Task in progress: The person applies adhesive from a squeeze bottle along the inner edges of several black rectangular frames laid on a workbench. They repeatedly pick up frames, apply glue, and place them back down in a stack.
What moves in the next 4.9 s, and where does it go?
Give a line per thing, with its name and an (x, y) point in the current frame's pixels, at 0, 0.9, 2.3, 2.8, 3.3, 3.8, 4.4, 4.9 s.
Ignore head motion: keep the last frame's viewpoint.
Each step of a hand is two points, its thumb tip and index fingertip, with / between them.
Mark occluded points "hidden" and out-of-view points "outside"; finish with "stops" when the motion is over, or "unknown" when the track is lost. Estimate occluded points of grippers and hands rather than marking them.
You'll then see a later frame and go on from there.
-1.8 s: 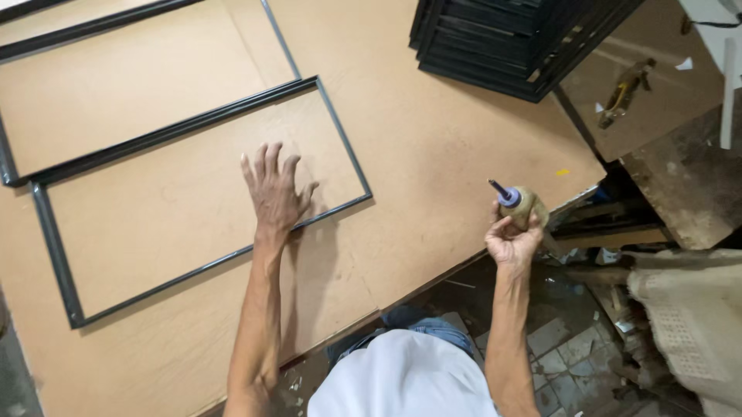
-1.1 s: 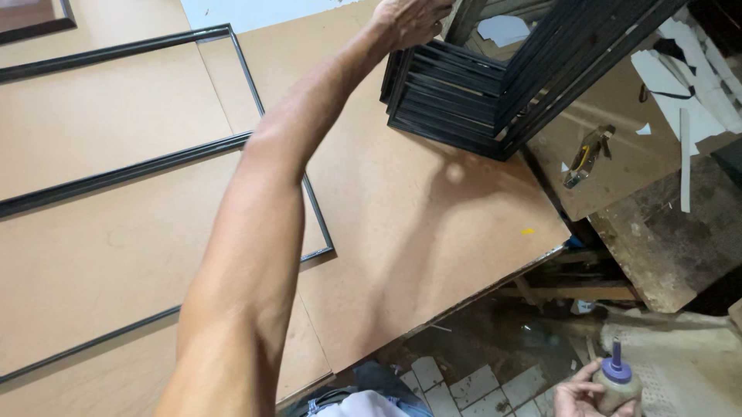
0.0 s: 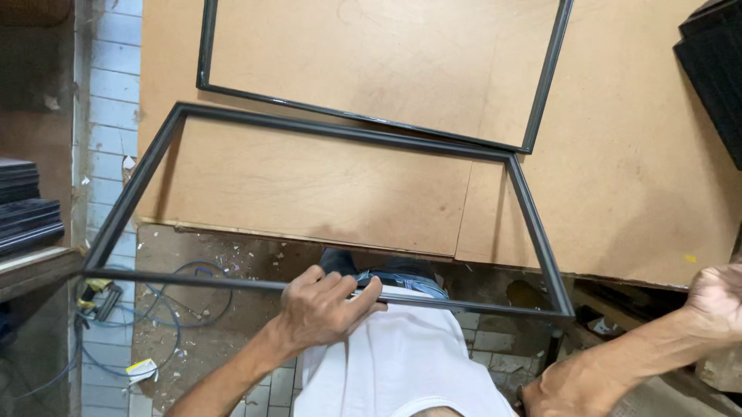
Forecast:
glue squeeze bottle with purple nozzle: hidden (452, 98) (296, 131) (304, 19) (285, 38) (422, 73) (600, 109) (513, 190)
black rectangular frame: (339, 208) (371, 130) (350, 129) (354, 127) (361, 132) (370, 136) (353, 145) (349, 144)
left hand: (384, 307)/(373, 281) (271, 201)/(215, 190) (275, 198)/(232, 187) (276, 204)/(234, 194) (273, 203)/(231, 192) (254, 202)/(209, 190) (231, 201)/(189, 191) (231, 204)/(193, 200)

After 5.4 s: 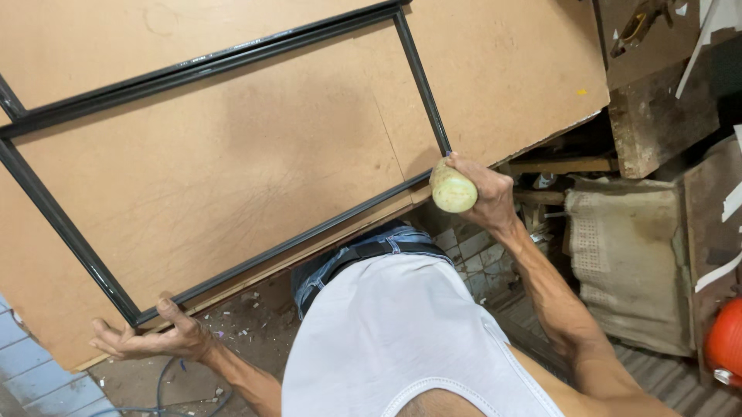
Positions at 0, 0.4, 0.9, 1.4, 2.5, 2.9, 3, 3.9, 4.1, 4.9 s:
glue squeeze bottle with purple nozzle: (452, 188) (432, 138) (226, 199) (138, 218) (504, 90) (501, 114) (504, 123) (553, 217) (574, 194) (554, 52)
black rectangular frame: (238, 156) (228, 152) (271, 141) (265, 136) (232, 86) outside outside outside stops
black rectangular frame: hidden hidden hidden hidden hidden hidden hidden outside outside (278, 180)
left hand: (158, 297)/(129, 319) (161, 293)/(129, 314) (206, 272)/(118, 299) (201, 268)/(104, 296) (237, 187)/(213, 186) (312, 107)/(290, 77) (342, 84)/(328, 50) outside outside (337, 256)/(326, 248)
right hand: (444, 187)/(451, 157) (431, 156)/(429, 125) (240, 216)/(213, 191) (161, 240)/(128, 215) (510, 94)/(504, 77) (515, 111)/(494, 99) (517, 123)/(496, 107) (565, 221)/(552, 206) (585, 202)/(575, 181) (566, 58)/(548, 43)

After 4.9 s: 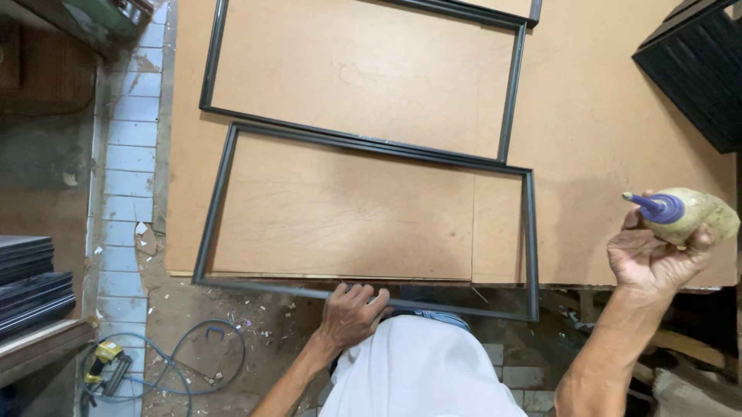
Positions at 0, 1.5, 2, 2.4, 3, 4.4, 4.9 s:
glue squeeze bottle with purple nozzle: (689, 215) (322, 204) (323, 167) (322, 96) (322, 112) (568, 144) (538, 252)
black rectangular frame: (371, 220) (371, 179) (373, 177) (376, 177) (381, 179) (380, 195) (379, 188)
left hand: (388, 308)/(382, 296) (303, 246)/(253, 242) (304, 252)/(255, 248) (301, 254)/(254, 248) (299, 252)/(253, 246) (276, 261)/(232, 256) (276, 260)/(232, 254)
right hand: (702, 225)/(684, 205) (320, 223)/(316, 196) (320, 186)/(316, 157) (318, 102)/(316, 90) (307, 127)/(311, 87) (547, 139)/(572, 121) (530, 249)/(547, 228)

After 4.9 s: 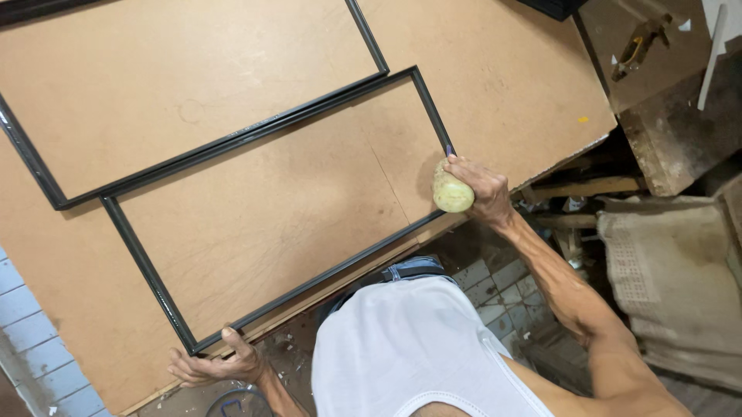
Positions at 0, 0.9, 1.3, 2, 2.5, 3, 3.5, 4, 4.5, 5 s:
glue squeeze bottle with purple nozzle: (452, 188) (320, 230) (145, 309) (403, 204) (589, 126) (552, 124) (522, 132) (534, 154) (595, 220) (624, 191)
black rectangular frame: (290, 199) (287, 188) (290, 206) (306, 199) (287, 203) (269, 176) (206, 107) (186, 113) stops
left hand: (226, 326)/(177, 346) (252, 311)/(182, 339) (259, 301)/(178, 336) (254, 315)/(176, 352) (304, 300)/(279, 291) (269, 267)/(254, 265) (213, 205)/(189, 201) (356, 73)/(354, 48) outside outside
right hand: (445, 188)/(449, 163) (331, 242)/(311, 220) (169, 310)/(148, 293) (396, 212)/(390, 195) (592, 132)/(572, 116) (559, 122)/(549, 110) (532, 129)/(521, 117) (547, 152)/(529, 141) (610, 223)/(596, 206) (634, 196)/(620, 179)

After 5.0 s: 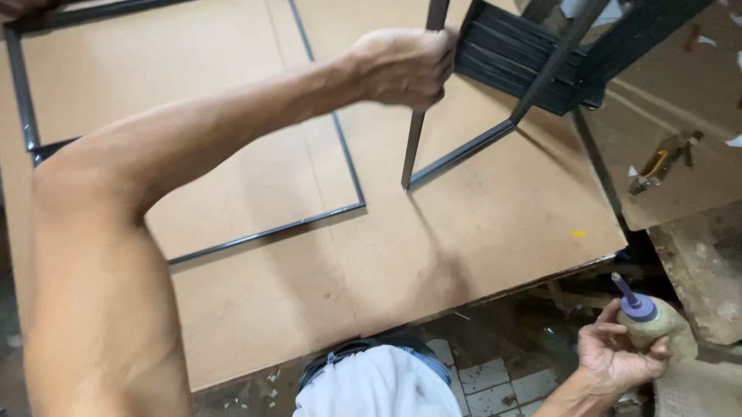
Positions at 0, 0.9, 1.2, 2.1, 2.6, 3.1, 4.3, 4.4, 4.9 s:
glue squeeze bottle with purple nozzle: (653, 324) (567, 205) (416, 219) (174, 333) (189, 343) (160, 267) (261, 226) (293, 217) (428, 174)
black rectangular frame: (493, 52) (257, 306) (262, 288) (228, 305) (226, 304) (239, 295) (279, 274) (282, 274) (278, 288)
left hand: (405, 78)/(390, 65) (308, 388)/(296, 371) (280, 382)/(256, 361) (186, 395)/(161, 390) (190, 396)/(168, 388) (200, 394)/(174, 389) (194, 402)/(191, 394) (190, 404)/(187, 396) (174, 414)/(174, 404)
right hand: (664, 334)/(650, 308) (583, 218)/(569, 190) (413, 235)/(412, 199) (179, 355)/(167, 319) (194, 365)/(177, 329) (161, 284)/(153, 259) (252, 241)/(247, 207) (281, 232)/(281, 198) (408, 181)/(417, 165)

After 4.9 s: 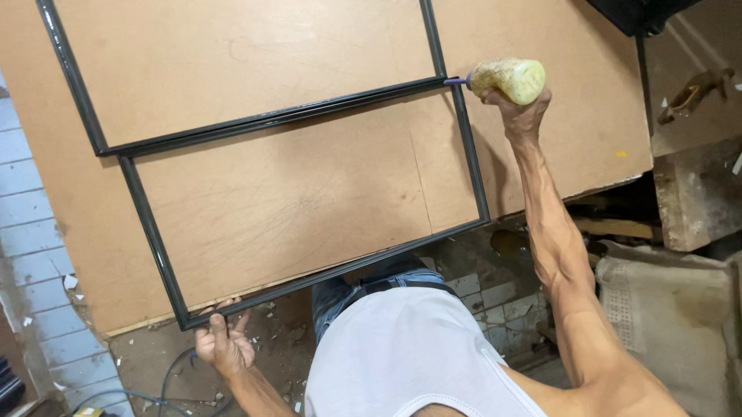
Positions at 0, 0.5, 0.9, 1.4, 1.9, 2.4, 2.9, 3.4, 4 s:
glue squeeze bottle with purple nozzle: (506, 81) (464, 157) (483, 227) (484, 214) (309, 235) (203, 262) (468, 212) (549, 173) (553, 203)
black rectangular frame: (311, 197) (305, 199) (305, 198) (301, 197) (303, 197) (297, 203) (310, 194) (310, 152) (279, 58)
left hand: (217, 314)/(212, 306) (217, 318)/(213, 312) (217, 318)/(217, 311) (221, 316)/(220, 309) (214, 315)/(226, 295) (216, 312)/(230, 289) (199, 321)/(219, 299) (188, 259)/(186, 256) (193, 168)/(173, 174)
right hand: (481, 88)/(494, 70) (449, 165)/(463, 132) (474, 229)/(481, 200) (488, 227)/(477, 203) (325, 245)/(308, 236) (218, 277)/(198, 262) (460, 228)/(460, 206) (545, 185)/(551, 182) (555, 207)/(548, 189)

